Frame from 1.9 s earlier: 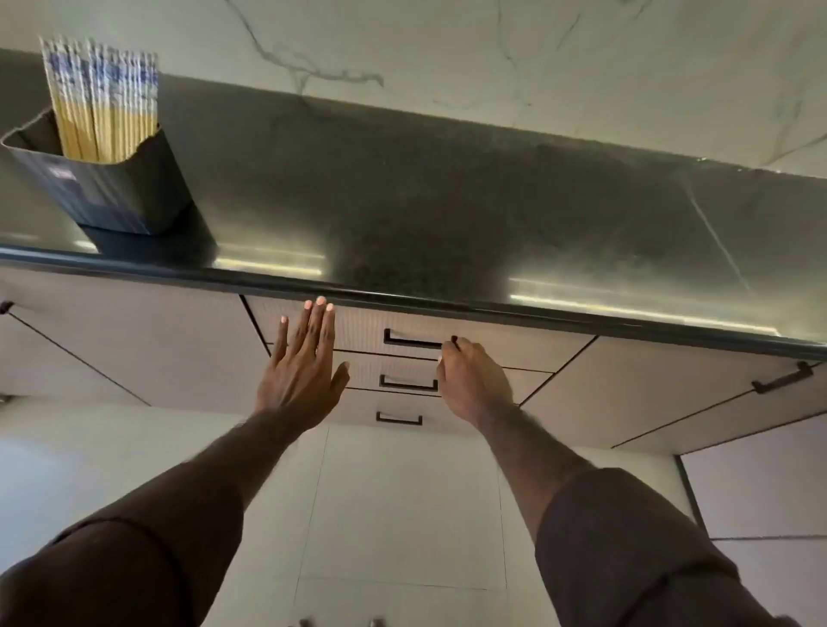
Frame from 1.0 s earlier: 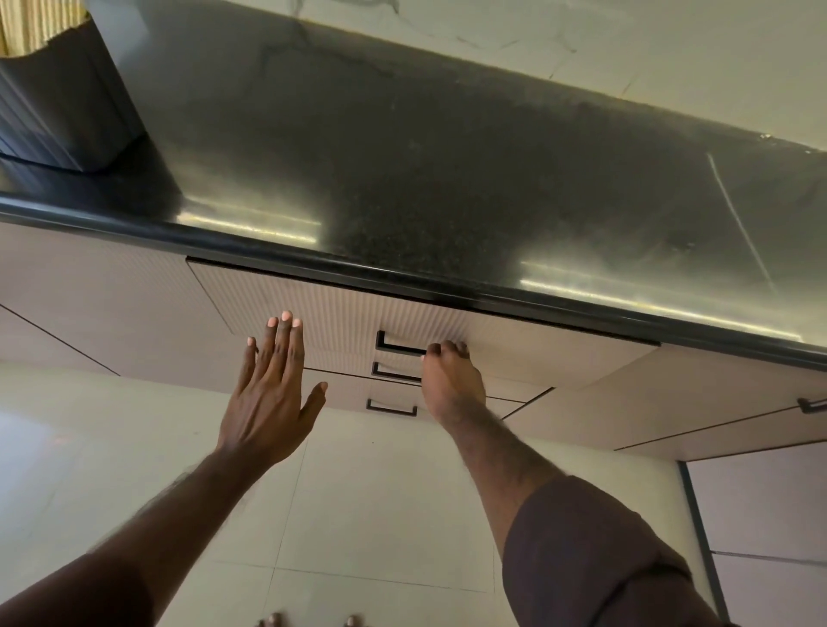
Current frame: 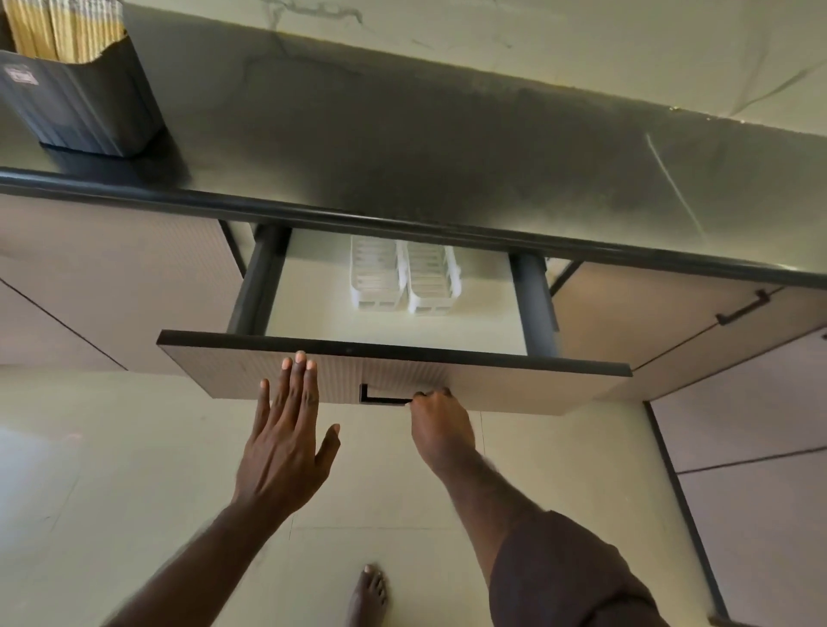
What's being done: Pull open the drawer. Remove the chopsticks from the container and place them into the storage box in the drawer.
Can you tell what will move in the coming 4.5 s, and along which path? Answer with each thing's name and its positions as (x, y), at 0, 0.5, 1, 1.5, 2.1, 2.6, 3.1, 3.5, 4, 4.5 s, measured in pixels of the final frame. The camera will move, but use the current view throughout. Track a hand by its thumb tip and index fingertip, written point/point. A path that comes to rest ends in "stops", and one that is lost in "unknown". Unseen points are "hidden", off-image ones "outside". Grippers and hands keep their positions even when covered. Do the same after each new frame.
wide kitchen drawer with black handle: (398, 334) (401, 372) (401, 398) (358, 387) stops
left hand: (338, 424)/(310, 365) (324, 504)/(294, 433) (352, 563)/(312, 481) (344, 600)/(293, 503) outside unknown
right hand: (417, 414)/(416, 407) (412, 492)/(418, 483) (418, 557)/(421, 533) (391, 587)/(399, 577) (138, 394)/(188, 351) outside outside outside outside outside

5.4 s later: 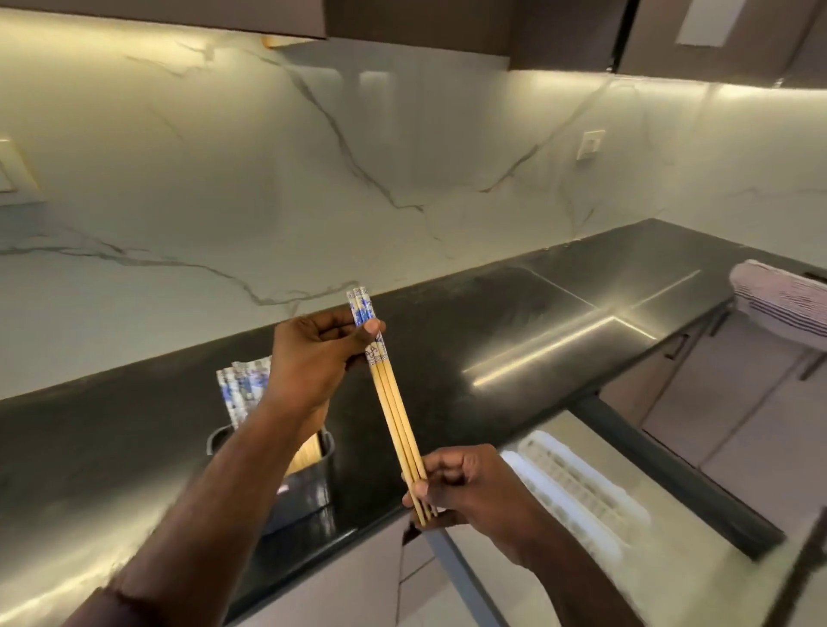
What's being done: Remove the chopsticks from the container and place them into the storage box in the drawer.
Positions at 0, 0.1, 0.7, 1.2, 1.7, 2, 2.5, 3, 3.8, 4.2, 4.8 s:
bunch of blue-patterned wooden chopsticks: (392, 405) (445, 423) (594, 530) (556, 518) (542, 533) (537, 541) (537, 540) (531, 534) stops
left hand: (378, 326)/(377, 316) (433, 347)/(429, 336) (574, 487)/(573, 483) (539, 482)/(516, 486) (538, 509)/(528, 497) (528, 515)/(524, 504) (539, 510)/(535, 500) (547, 408)/(545, 391) (227, 382)/(221, 354) (234, 393)/(220, 370) (227, 385)/(223, 370)
right hand: (415, 484)/(404, 473) (470, 501)/(458, 494) (671, 595)/(653, 601) (589, 544)/(599, 547) (572, 557)/(580, 550) (570, 557)/(573, 554) (574, 535)/(571, 529) (567, 415)/(561, 410) (252, 391)/(246, 377) (242, 409)/(235, 389) (231, 412)/(232, 397)

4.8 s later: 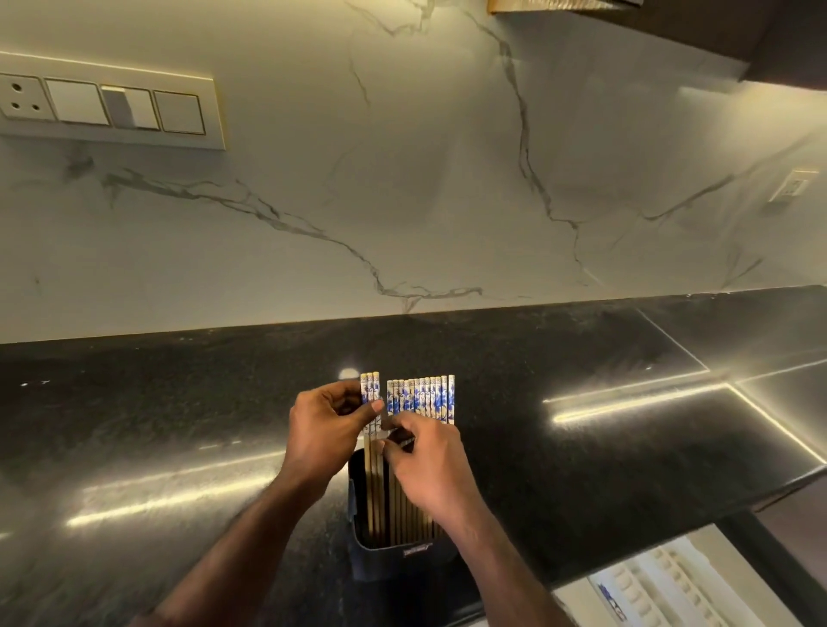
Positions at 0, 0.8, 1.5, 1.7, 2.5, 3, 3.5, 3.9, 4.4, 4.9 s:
bunch of blue-patterned wooden chopsticks: (373, 456) (670, 536) outside outside outside outside outside outside outside hidden
left hand: (382, 405)/(383, 389) (665, 426)/(671, 408) outside (801, 596)/(796, 587) (655, 591)/(637, 570) (633, 618)/(629, 597) (616, 626)/(620, 608) (702, 626)/(690, 609) outside (647, 507)/(637, 441)
right hand: (380, 437)/(379, 417) (654, 610)/(633, 596) outside outside outside outside outside outside outside (719, 528)/(698, 485)

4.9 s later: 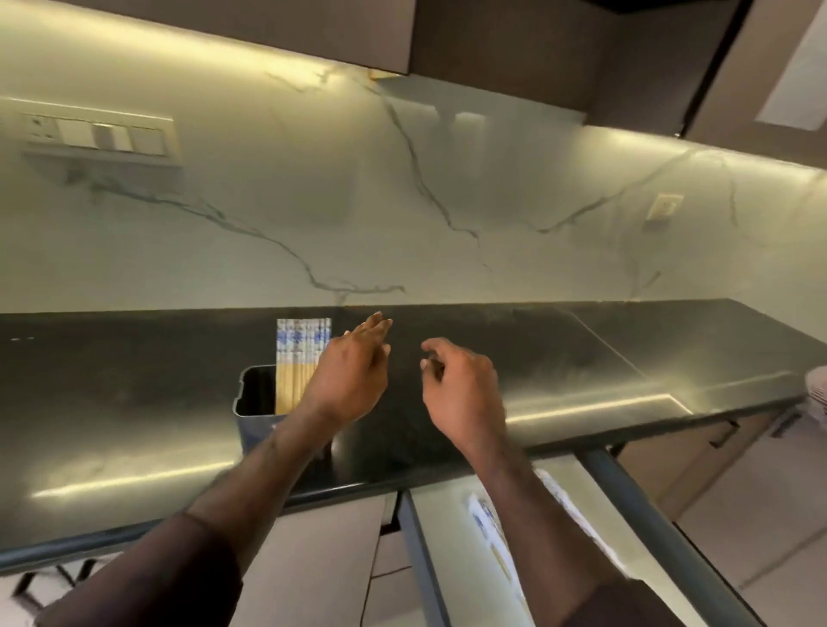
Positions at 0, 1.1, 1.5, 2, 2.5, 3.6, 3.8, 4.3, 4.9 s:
bunch of blue-patterned wooden chopsticks: hidden (275, 370) (265, 359) (304, 288) (477, 388) (556, 549) (544, 548) (526, 547) (523, 559)
left hand: (383, 347)/(388, 315) (287, 336)/(288, 325) (282, 322)/(273, 308) (304, 232)/(303, 222) (469, 318)/(468, 309) (539, 506)/(532, 505) (528, 512)/(512, 508) (512, 514)/(493, 509) (503, 556)/(514, 523)
right hand: (426, 360)/(423, 340) (281, 358)/(285, 345) (272, 356)/(276, 348) (308, 345)/(305, 340) (482, 452)/(477, 450) (578, 599)/(582, 609) (567, 587)/(575, 599) (541, 576)/(559, 581) (546, 576)/(552, 576)

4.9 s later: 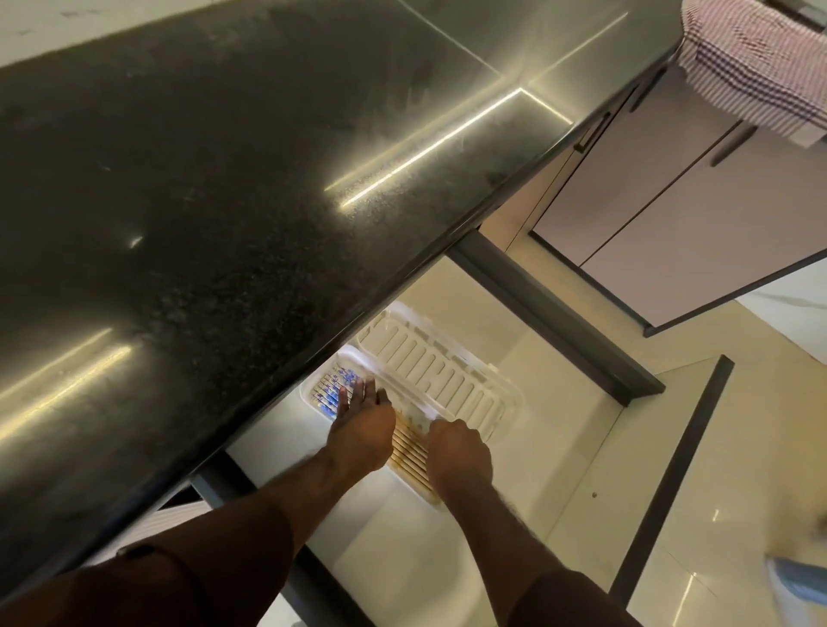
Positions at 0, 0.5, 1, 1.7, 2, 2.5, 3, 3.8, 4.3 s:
bunch of blue-patterned wooden chopsticks: (397, 427) (400, 430) (409, 447) hidden hidden hidden hidden hidden hidden
left hand: (373, 434)/(377, 383) (372, 436)/(377, 385) (416, 428)/(409, 375) unknown
right hand: (427, 438)/(434, 428) (431, 447)/(430, 425) (453, 434)/(467, 409) outside unknown

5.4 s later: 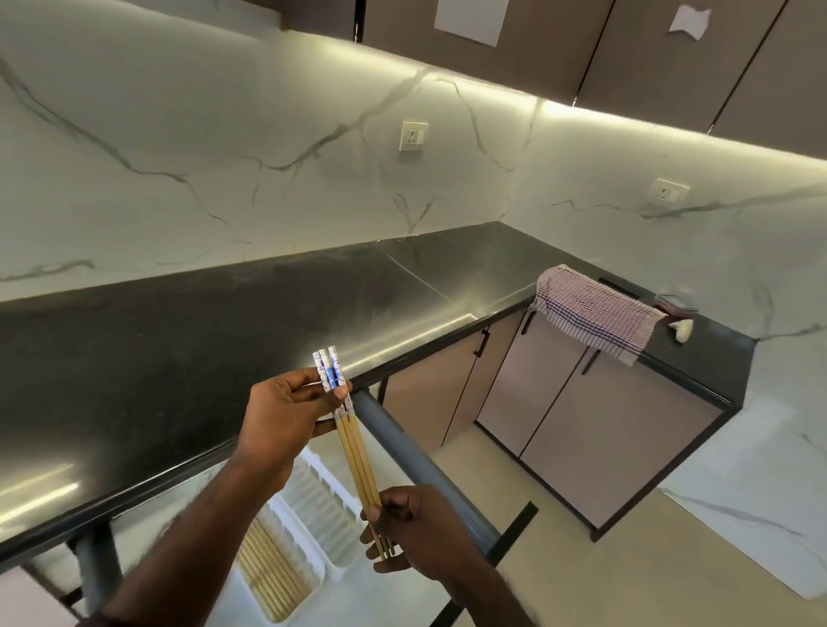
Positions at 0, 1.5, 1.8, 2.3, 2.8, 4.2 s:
bunch of blue-patterned wooden chopsticks: (355, 452) (311, 512) (312, 523) (308, 527) (316, 515) hidden
left hand: (339, 393)/(338, 373) (310, 491)/(286, 467) (311, 510)/(302, 491) (318, 518)/(304, 508) (322, 486)/(320, 466) unknown
right hand: (366, 508)/(361, 519) (323, 531)/(329, 536) (322, 532)/(328, 536) (329, 527)/(327, 526) (337, 488)/(338, 482) unknown

